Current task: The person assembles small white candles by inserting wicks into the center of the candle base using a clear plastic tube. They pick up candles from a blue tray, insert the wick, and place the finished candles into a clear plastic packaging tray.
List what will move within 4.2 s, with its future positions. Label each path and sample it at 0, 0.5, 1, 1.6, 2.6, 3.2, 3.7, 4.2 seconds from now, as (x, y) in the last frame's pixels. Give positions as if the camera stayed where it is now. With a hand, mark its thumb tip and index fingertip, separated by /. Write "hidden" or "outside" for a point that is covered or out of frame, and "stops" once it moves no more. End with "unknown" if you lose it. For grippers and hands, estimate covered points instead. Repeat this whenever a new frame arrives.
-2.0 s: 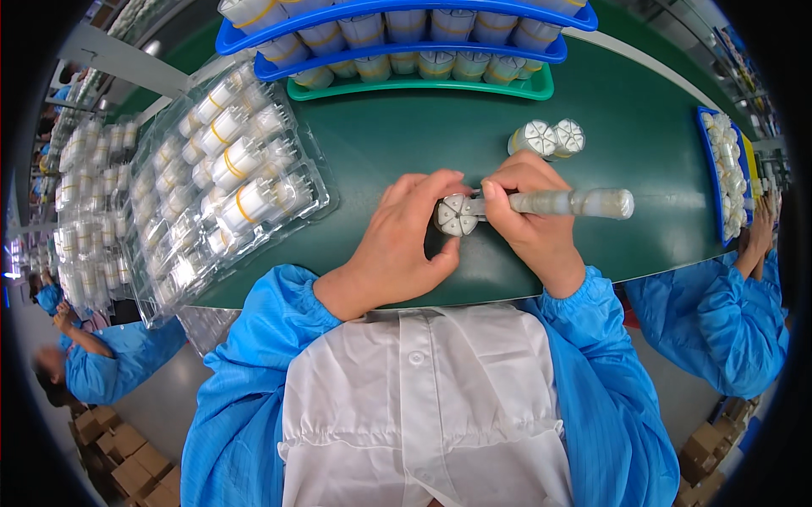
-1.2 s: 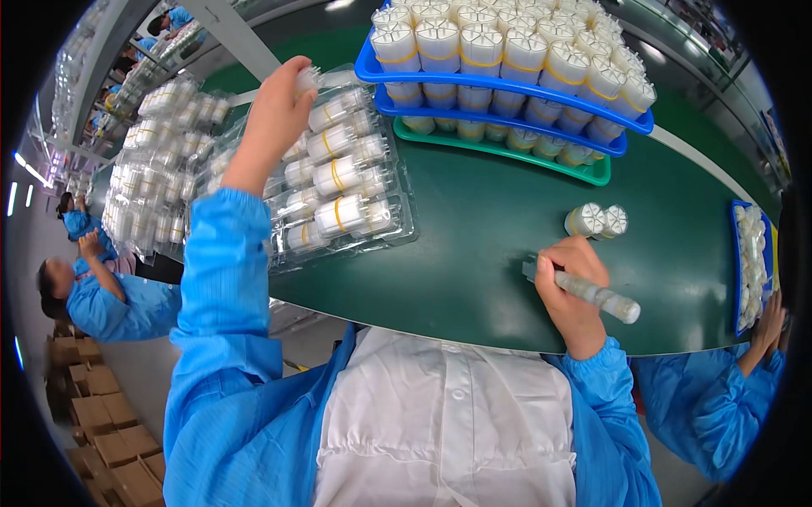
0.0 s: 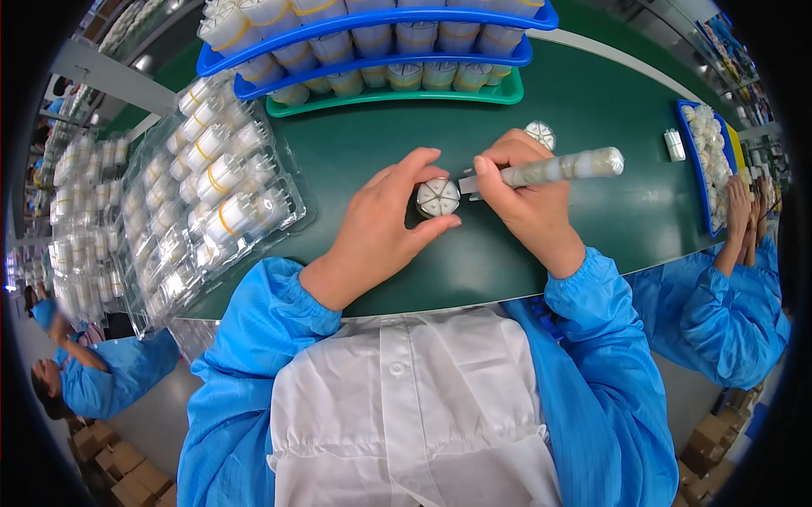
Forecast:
snips with long taped handle: (539, 172) (533, 174) (531, 177) (541, 179) (521, 173) (535, 192) (595, 206) (614, 146)
rubber-banded white candle bundle: (438, 199) (435, 199) (437, 199) (439, 196) (439, 197) (184, 263) hidden hidden
rubber-banded white candle bundle: (675, 144) (675, 144) (675, 144) (675, 144) (675, 144) (675, 144) (675, 144) (588, 137)
left hand: (451, 222)/(437, 148) (441, 215)/(437, 166) (434, 214)/(433, 162) (434, 216)/(435, 155) (439, 225)/(445, 171) (191, 274)/(177, 231) (381, 207)/(397, 168) (526, 173)/(544, 142)
right hand: (472, 165)/(483, 170) (463, 170)/(473, 175) (462, 171)/(472, 176) (469, 166)/(477, 173) (462, 170)/(471, 173) (481, 178)/(484, 178) (541, 151)/(548, 159) (589, 145)/(581, 145)

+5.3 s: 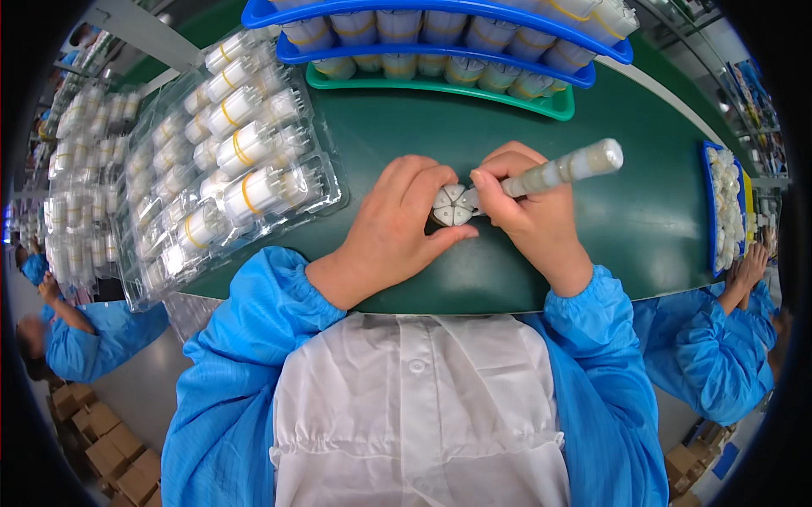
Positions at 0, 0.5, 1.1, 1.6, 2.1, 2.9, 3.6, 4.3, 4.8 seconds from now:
snips with long taped handle: (539, 177) (542, 187) (537, 196) (539, 202) (541, 198) (549, 221) (676, 160) (629, 156) (562, 180)
rubber-banded white candle bundle: (452, 205) (449, 203) (448, 209) (448, 211) (450, 212) (140, 266) hidden hidden hidden
rubber-banded white candle bundle: hidden hidden hidden hidden hidden hidden (539, 202) (440, 199) (462, 203)
left hand: (463, 227)/(453, 176) (450, 226)/(458, 165) (450, 228)/(454, 177) (448, 230)/(454, 177) (449, 235)/(455, 177) (160, 272)/(134, 245) (496, 212)/(536, 189) (452, 228)/(460, 180) (475, 228)/(471, 155)
right hand: (473, 179)/(480, 182) (476, 179)/(484, 184) (470, 186)/(477, 189) (469, 188)/(475, 191) (472, 189)/(477, 192) (490, 193)/(490, 191) (643, 116)/(622, 113) (569, 124)/(563, 133) (494, 167)/(499, 173)

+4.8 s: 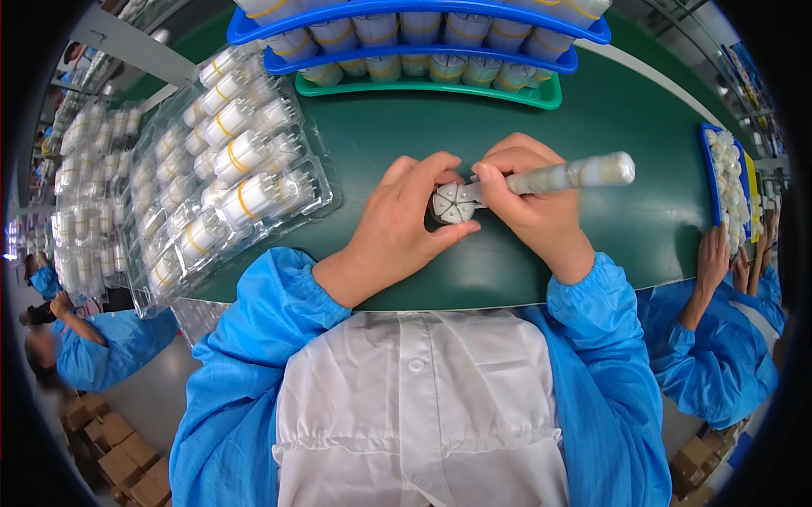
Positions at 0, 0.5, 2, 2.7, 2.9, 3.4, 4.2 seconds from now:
snips with long taped handle: (546, 180) (539, 185) (545, 167) (532, 185) (548, 178) (553, 174) (530, 155)
rubber-banded white candle bundle: (452, 204) (454, 202) (456, 197) (453, 198) (452, 200) (451, 195) (126, 286)
left hand: (466, 227)/(457, 158) (465, 224)/(462, 164) (467, 223)/(468, 148) (451, 221)/(463, 151) (446, 221)/(464, 156) (456, 221)/(461, 154) (118, 302)/(106, 266)
right hand: (478, 170)/(483, 176) (470, 175)/(478, 178) (474, 165)/(480, 171) (468, 175)/(472, 179) (478, 171)/(480, 175) (488, 155)/(488, 161) (489, 153)/(497, 161)

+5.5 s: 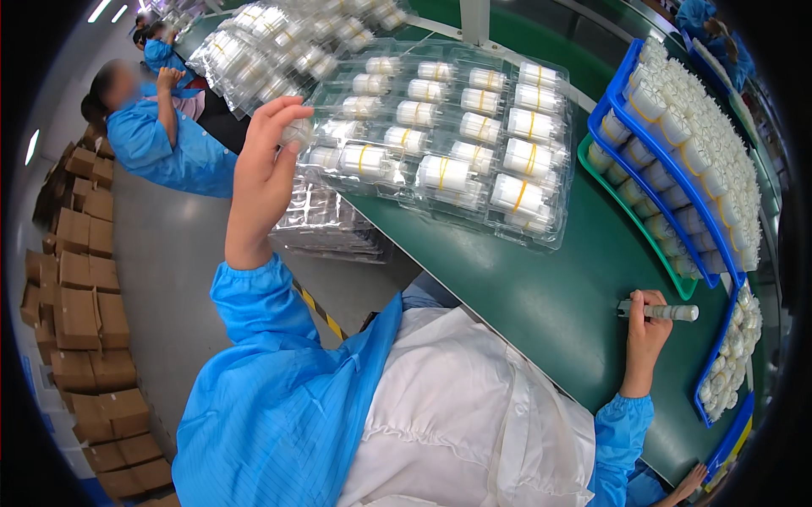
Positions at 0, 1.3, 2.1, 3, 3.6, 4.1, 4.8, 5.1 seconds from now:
snips with long taped handle: (657, 311) (636, 305) (637, 305) (668, 321) (743, 272) (740, 253) (643, 338) (660, 329)
bunch of three white candle bundles: hidden (679, 126) (684, 137) (629, 270) (651, 277) stops
pair of white candle bundles: hidden hidden hidden (713, 199) (715, 201) (724, 203) (650, 277) (615, 304)
rubber-banded white candle bundle: hidden (736, 233) (736, 233) (736, 233) (736, 233) (746, 225) (650, 310) (647, 304)
rubber-banded white candle bundle: hidden (748, 259) (748, 259) (748, 259) (750, 255) (757, 249) (671, 327) (662, 335)
left hand: (297, 152)/(309, 116) (671, 152)/(682, 102) (674, 165)/(697, 133) (623, 301)/(647, 263) (716, 227)/(737, 188) (725, 228)/(749, 204) (618, 333)/(643, 306) (608, 328)/(640, 296)
right hand: (637, 293)/(634, 301) (620, 293)/(622, 300) (619, 291)/(623, 302) (656, 294)/(656, 302) (739, 273)/(758, 248) (743, 257)/(760, 232) (648, 333)/(665, 313) (650, 336)/(670, 319)

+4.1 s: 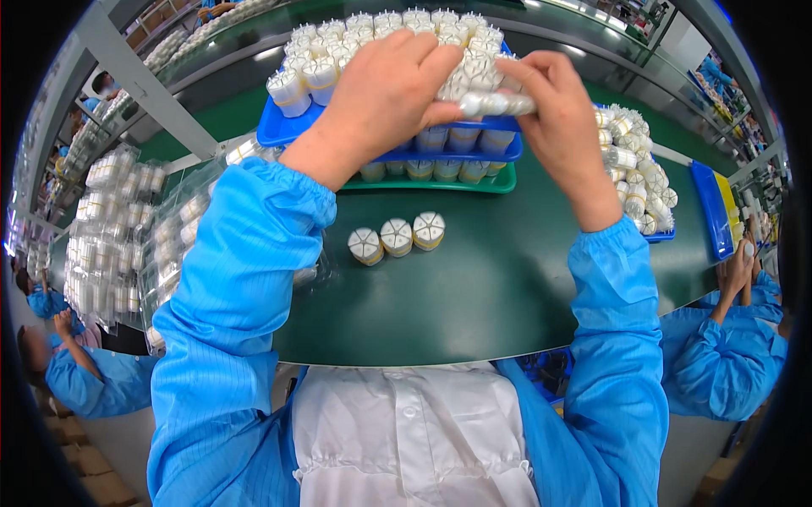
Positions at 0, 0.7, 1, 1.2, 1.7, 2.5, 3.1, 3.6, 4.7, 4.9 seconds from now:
snips with long taped handle: (505, 105) (494, 260) (507, 236) (517, 211) (463, 238) (480, 230) (495, 74) (473, 53) (465, 74) (501, 59)
pair of white candle bundles: (444, 89) (436, 217) (432, 263) (430, 260) (420, 264) (437, 239) stops
rubber-banded white candle bundle: (480, 79) (471, 237) (461, 237) (461, 237) (464, 248) (489, 211) stops
rubber-banded white candle bundle: (511, 82) (502, 232) (499, 246) (511, 226) (518, 225) stops
bunch of three white candle bundles: hidden hidden hidden hidden hidden (358, 80) (324, 77) (334, 82) (332, 86) (313, 68)
left hand: (457, 108)/(454, 60) (462, 280)/(457, 243) (446, 285)/(442, 240) (442, 290)/(437, 243) (418, 287)/(402, 216) (433, 269)/(424, 198) (341, 88)/(328, 41) (360, 97)/(354, 58) (357, 104)/(362, 58) (342, 98)/(335, 39)
right hand: (518, 102)/(504, 63) (499, 250)/(493, 223) (504, 250)/(507, 221) (513, 228)/(514, 203) (480, 256)/(460, 226) (497, 234)/(487, 219) (511, 92)/(486, 52) (484, 75)/(470, 44) (479, 88)/(460, 55) (512, 83)/(497, 41)

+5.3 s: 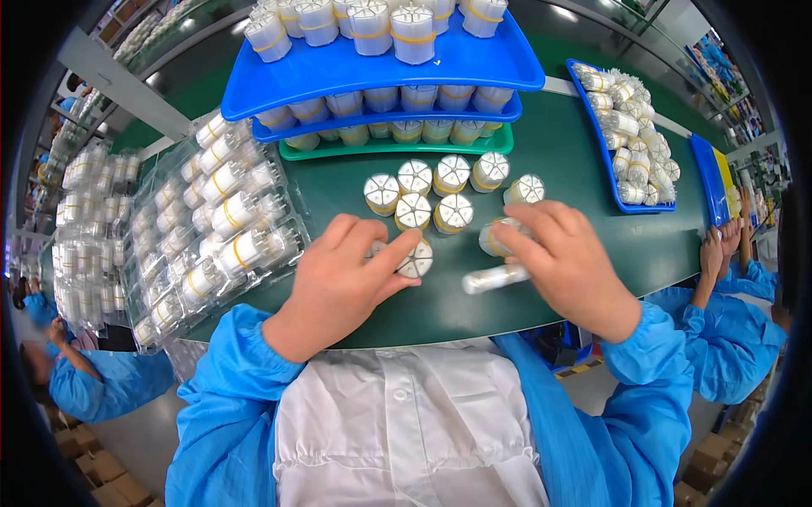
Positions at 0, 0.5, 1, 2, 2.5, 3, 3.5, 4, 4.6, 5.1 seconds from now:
snips with long taped handle: (504, 276) (508, 270) outside (408, 19) (402, 17) (402, 17) (406, 3) (552, 302) (461, 333) (451, 321)
bunch of three white candle bundles: (384, 257) (393, 236) stops
pair of white candle bundles: (510, 238) (493, 224) stops
large bunch of white candle bundles: (400, 25) (400, 25) (400, 25) (372, 28) (363, 30) (367, 31) (366, 23) (430, 179) (422, 289) (408, 270)
left hand: (404, 283)/(415, 235) (412, 271)/(415, 238) (386, 278)/(410, 269) (354, 64)/outside (355, 51)/outside (356, 77)/outside (351, 67)/outside (401, 310)/(356, 81) (404, 352)/(409, 268) (367, 334)/(380, 289)
right hand: (527, 254)/(504, 226) (517, 229)/(500, 200) (428, 24)/outside (404, 53)/outside (398, 53)/outside (402, 62)/outside (396, 42)/outside (476, 248)/(469, 113) (447, 328)/(436, 272) (456, 299)/(437, 271)

